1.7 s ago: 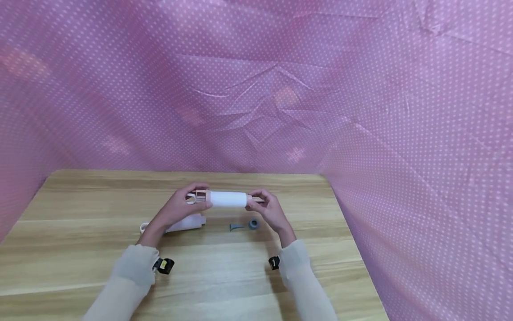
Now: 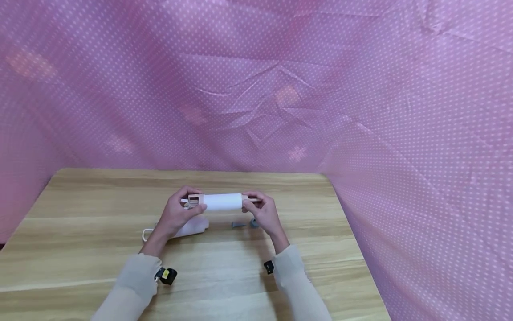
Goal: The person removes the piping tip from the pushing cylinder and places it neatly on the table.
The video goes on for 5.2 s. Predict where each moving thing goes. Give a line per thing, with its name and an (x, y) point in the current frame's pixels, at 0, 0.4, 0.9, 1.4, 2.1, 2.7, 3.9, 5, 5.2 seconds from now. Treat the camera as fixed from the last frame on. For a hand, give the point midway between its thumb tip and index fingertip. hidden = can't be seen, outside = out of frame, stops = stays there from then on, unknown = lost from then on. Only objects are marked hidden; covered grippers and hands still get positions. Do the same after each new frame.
white piping cylinder with pink collar: (214, 202) (215, 204) (217, 206) (217, 203) (218, 206) (216, 204) (226, 204) (217, 198) (217, 198)
pink screw ring: (244, 201) (245, 202) (247, 203) (249, 202) (249, 203) (247, 200) (257, 199) (248, 197) (248, 197)
right hand: (239, 199) (239, 199) (241, 200) (243, 200) (246, 203) (242, 198) (255, 198) (246, 192) (244, 193)

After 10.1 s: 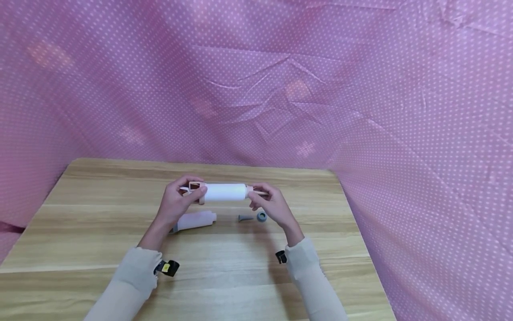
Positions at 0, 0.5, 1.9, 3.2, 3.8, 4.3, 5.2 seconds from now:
white piping cylinder with pink collar: (217, 192) (214, 190) (216, 191) (197, 188) (193, 190) (192, 193) (190, 195)
left hand: (201, 185) (199, 185) (200, 185) (183, 183) (180, 184) stops

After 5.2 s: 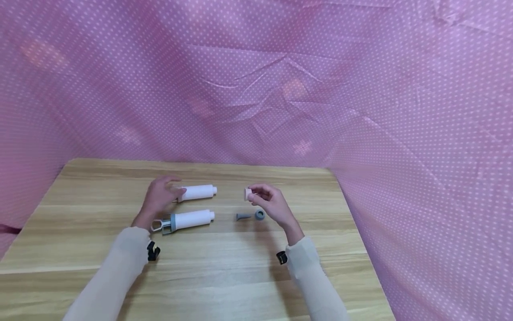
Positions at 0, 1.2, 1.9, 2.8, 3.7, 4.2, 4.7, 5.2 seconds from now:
pink screw ring: (248, 193) (229, 199) (225, 196) (225, 196) (228, 199) (227, 200) (230, 201) (228, 197)
slender pink piping tip: (257, 195) (237, 198) (232, 198) (235, 197) (235, 199) (233, 201) (222, 201) (219, 198)
left hand: (181, 184) (224, 199) (222, 196) (222, 195) (223, 198) (223, 198) (226, 200) (223, 196)
right hand: (246, 193) (228, 200) (227, 200) (239, 196) (236, 199) (233, 202) (231, 202) (229, 198)

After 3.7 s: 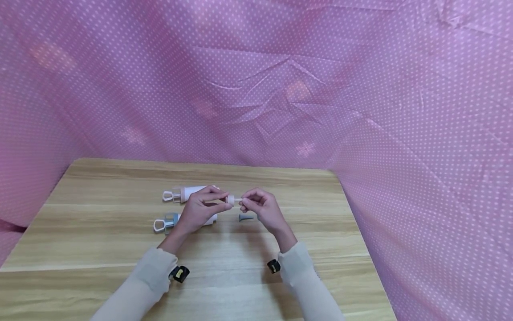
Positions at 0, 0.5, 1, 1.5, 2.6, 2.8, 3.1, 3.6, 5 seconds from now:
pink screw ring: (231, 200) (230, 201) (233, 202) (231, 198) (242, 196) (247, 194) (254, 191) (261, 190) (259, 195)
slender pink piping tip: (238, 200) (236, 202) (225, 202) (222, 199) (228, 194) (229, 192) (233, 190) (234, 188) (245, 193)
left hand: (226, 199) (226, 199) (229, 200) (226, 196) (226, 192) (226, 188) (228, 186) (228, 185) (237, 189)
right hand: (239, 200) (236, 202) (234, 203) (232, 199) (240, 195) (245, 193) (251, 190) (255, 189) (252, 193)

